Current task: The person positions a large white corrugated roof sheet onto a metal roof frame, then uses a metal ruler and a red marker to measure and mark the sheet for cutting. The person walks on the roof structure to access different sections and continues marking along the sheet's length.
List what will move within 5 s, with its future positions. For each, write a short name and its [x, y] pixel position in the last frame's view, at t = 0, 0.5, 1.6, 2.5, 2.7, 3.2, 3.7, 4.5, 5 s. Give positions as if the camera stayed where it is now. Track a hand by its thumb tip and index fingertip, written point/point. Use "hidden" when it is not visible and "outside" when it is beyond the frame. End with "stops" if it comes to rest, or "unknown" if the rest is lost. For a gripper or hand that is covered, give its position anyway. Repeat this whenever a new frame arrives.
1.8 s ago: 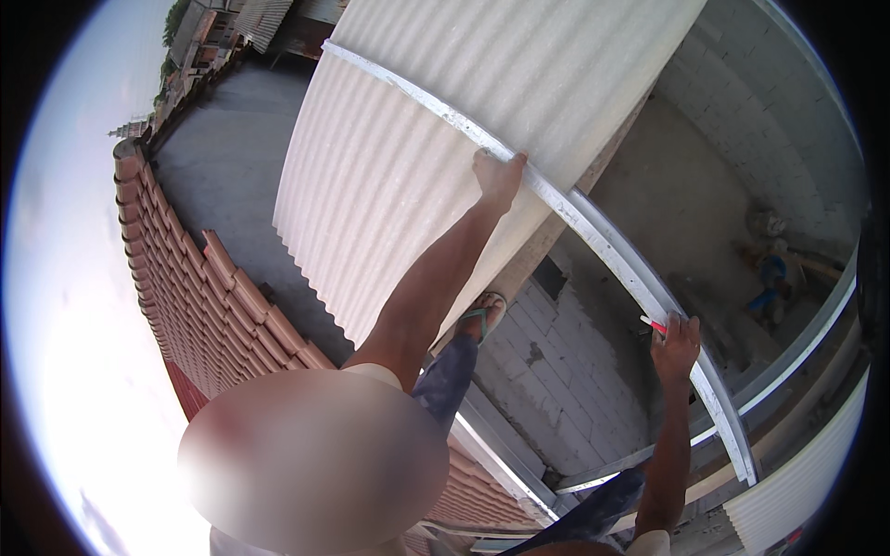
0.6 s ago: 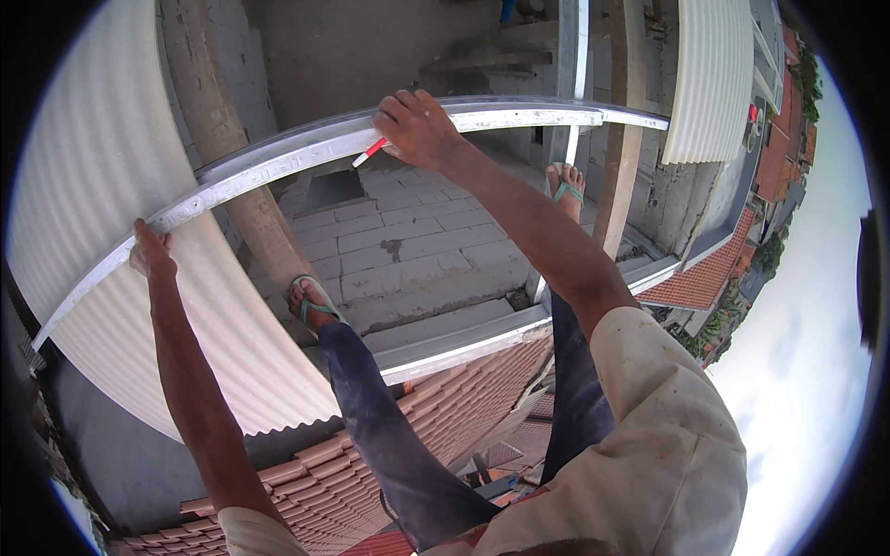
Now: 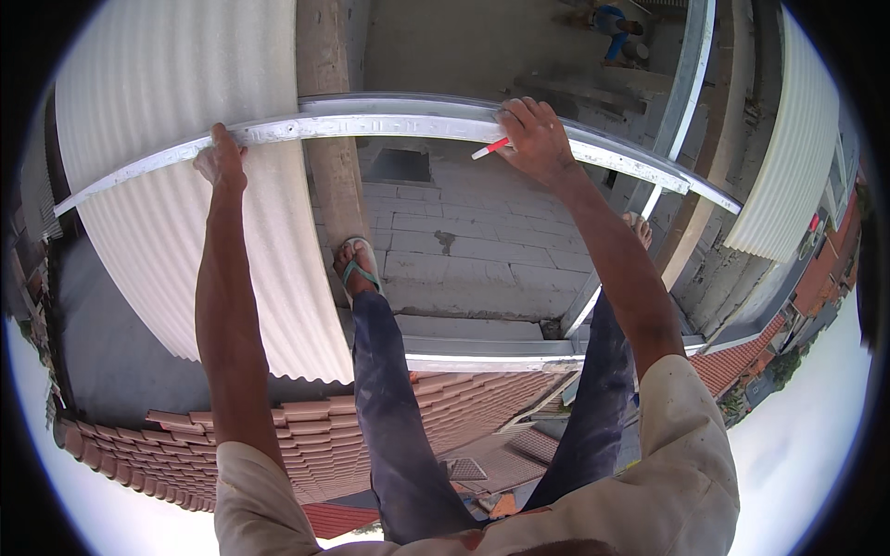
long silver metal straightedge: [341, 125] [308, 126] [338, 125] [350, 128] [341, 129] [330, 129] [310, 128] [275, 129] [238, 125]
red marker: [494, 146] [500, 146] [505, 148] [486, 150] [486, 147] [478, 98] [235, 207] [199, 88] [152, 141]
left hand: [219, 124]/[217, 149] [223, 126]/[231, 145] [230, 129]/[204, 163] [225, 128]/[204, 164] [228, 126]/[204, 165] [234, 129]/[206, 163] [239, 125]/[210, 159] [248, 120]/[212, 157] [253, 101]/[221, 148]
right hand: [499, 144]/[500, 118] [506, 141]/[504, 114] [504, 143]/[503, 117] [497, 148]/[499, 123] [499, 144]/[501, 123] [472, 71]/[441, 97] [265, 34]/[198, 177] [185, 89]/[192, 97] [149, 146]/[149, 141]

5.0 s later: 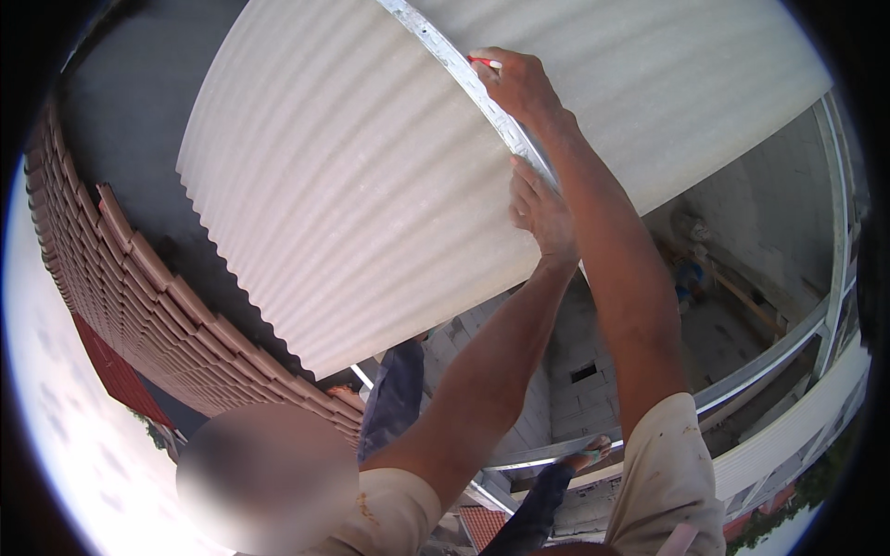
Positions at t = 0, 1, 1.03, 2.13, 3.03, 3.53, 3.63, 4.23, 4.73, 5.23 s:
long silver metal straightedge: [544, 174] [564, 236] [566, 238] [526, 127] [565, 233] [564, 228] [553, 203] [493, 127] [481, 102] [461, 87]
red marker: [484, 61] [654, 305] [653, 309] outside [609, 290] [617, 275] [619, 276] [622, 292] [626, 305] [627, 308]
left hand: [574, 181]/[510, 162] [548, 181]/[499, 157] [549, 181]/[499, 156] [579, 195]/[528, 166] [544, 181]/[492, 157] [557, 181]/[499, 150] [538, 149]/[471, 124] [475, 73]/[419, 44] [482, 80]/[432, 50] [438, 38]/[380, 23]
right hand: [480, 62]/[478, 54] [636, 311]/[637, 297] [638, 321]/[640, 306] outside [585, 318]/[618, 300] [596, 308]/[621, 295] [596, 311]/[622, 297] [597, 319]/[623, 304] [600, 327]/[627, 306] [601, 332]/[629, 313]

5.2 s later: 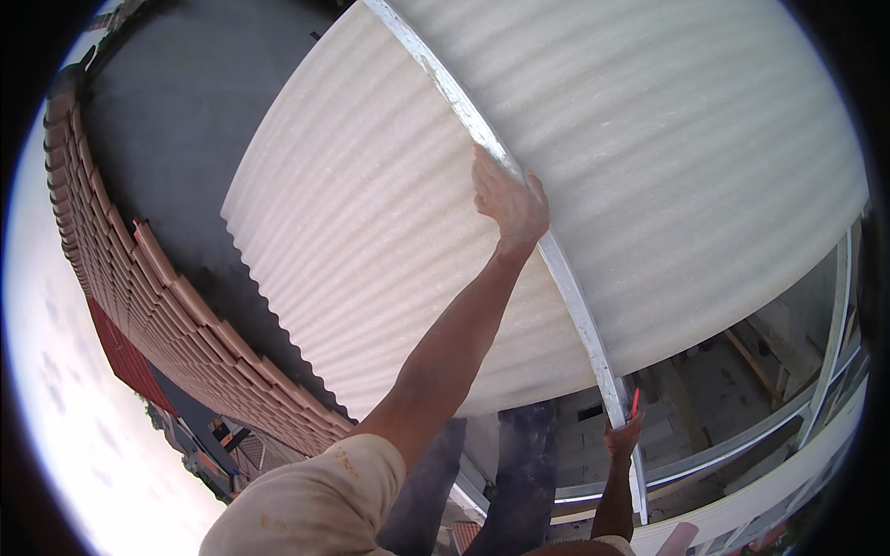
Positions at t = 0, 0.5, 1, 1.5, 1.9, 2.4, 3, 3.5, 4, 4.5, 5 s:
long silver metal straightedge: [535, 215] [535, 230] [544, 234] [505, 157] [495, 132] [497, 139] [524, 177] [457, 299] [543, 423] [563, 313] [538, 262]
red marker: [634, 404] [635, 405] [635, 407] [624, 199] outside [461, 64] [616, 347] [595, 389] [579, 406] [673, 379] [611, 436]
left hand: [528, 177]/[473, 150] [522, 181]/[470, 154] [531, 179]/[476, 149] [536, 184]/[484, 156] [543, 185]/[488, 155] [542, 186]/[488, 156] [533, 181]/[477, 153] [416, 235]/[346, 220] [400, 398]/[393, 373] [411, 383]/[400, 355] [425, 349]/[410, 328]
right hand: [610, 421]/[635, 408] [609, 424]/[639, 408] [608, 422]/[635, 410] [633, 226]/[623, 238] outside [479, 62]/[485, 60] [589, 376]/[616, 367] [576, 428]/[601, 416] [592, 449]/[616, 424] [654, 429]/[651, 409] [586, 452]/[568, 457]

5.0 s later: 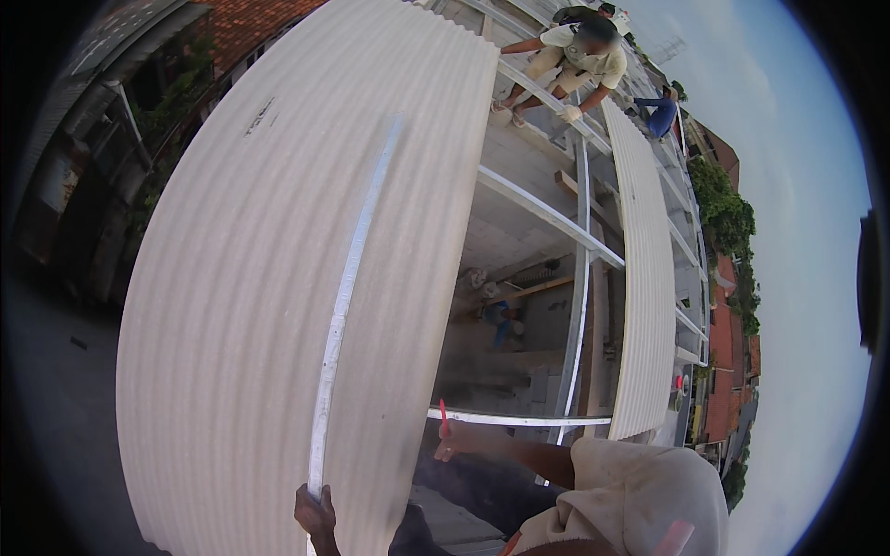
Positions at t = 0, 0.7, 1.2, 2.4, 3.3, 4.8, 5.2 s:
long silver metal straightedge: [324, 396] [337, 358] [332, 326] [311, 353] [335, 365] [551, 412] [551, 412]
red marker: [444, 418] [440, 424] [470, 400] [469, 412] [468, 412] [567, 411] [565, 413]
left hand: [326, 489]/[308, 487] [332, 455]/[317, 457] [311, 432]/[291, 430] [285, 423]/[256, 416] [301, 428]/[272, 418] [497, 423]/[501, 413] [495, 419]/[499, 412]
right hand: [443, 437]/[444, 450] [451, 432]/[456, 437] [463, 404]/[467, 413] [468, 406]/[469, 405] [466, 408]/[467, 406] [566, 407]/[565, 409] [566, 407]/[565, 407]

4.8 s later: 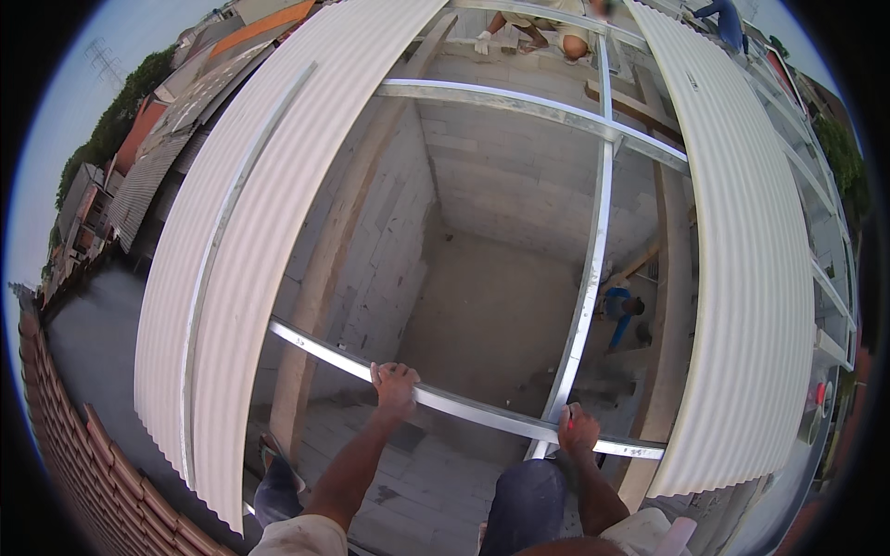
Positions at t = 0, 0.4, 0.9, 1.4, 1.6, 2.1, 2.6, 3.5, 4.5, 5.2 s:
long silver metal straightedge: [209, 261] [209, 261] [209, 261] [209, 261] [209, 261] [209, 261] [209, 261] [209, 261] [209, 261] [181, 264]
red marker: [569, 416] [565, 419] [563, 419] [567, 414] [567, 415] [581, 402] [573, 408] [562, 415] [407, 377] [429, 372]
left hand: [407, 393]/[416, 380] [405, 386]/[414, 378] [406, 387]/[414, 380] [409, 379]/[416, 374] [405, 383]/[410, 378] [420, 376]/[423, 365] [414, 376]/[417, 371] [359, 368]/[365, 356] [294, 348]/[285, 315] [212, 336]/[199, 329]
right hand: [566, 409]/[570, 412] [563, 407]/[569, 409] [562, 409]/[568, 411] [565, 403]/[571, 407] [560, 404]/[568, 408] [566, 401]/[576, 402] [563, 401]/[568, 401] [564, 404]/[566, 408] [398, 364]/[409, 367] [417, 363]/[431, 368]

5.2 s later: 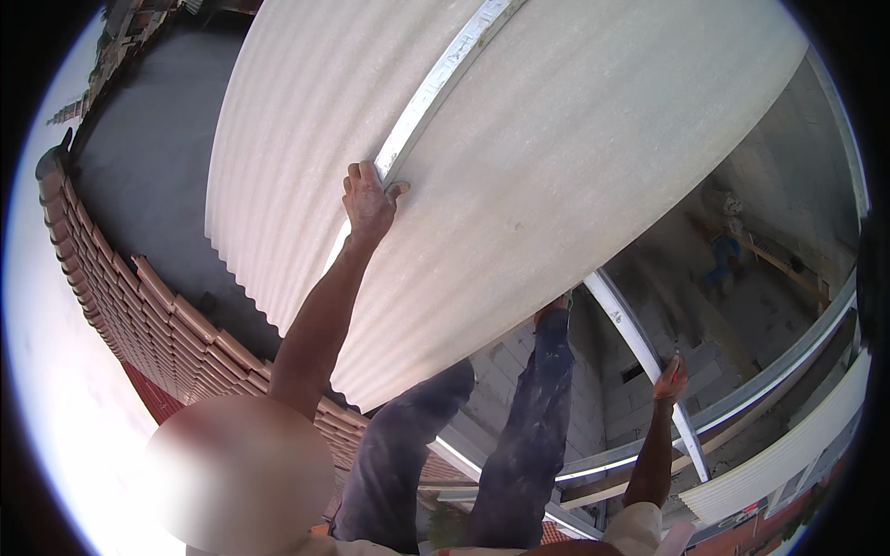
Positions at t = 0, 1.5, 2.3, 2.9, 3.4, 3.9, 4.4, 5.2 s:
long silver metal straightedge: [424, 97] [302, 269] [245, 362] [310, 438] [325, 448] [330, 448] [325, 435] [338, 454]
red marker: [677, 367] [510, 17] [293, 289] [304, 306] [306, 302] [305, 303] [305, 308] [304, 299]
left hand: [405, 186]/[374, 169] [408, 176]/[393, 163] [405, 423]/[386, 423] [424, 407]/[409, 411] stops
right hand: [677, 355]/[675, 355] [517, 29]/[488, 18] [292, 286]/[293, 293] [304, 304]/[304, 313] [307, 300]/[307, 311] [306, 300]/[305, 312] [304, 304]/[306, 316] [305, 295]/[305, 310]

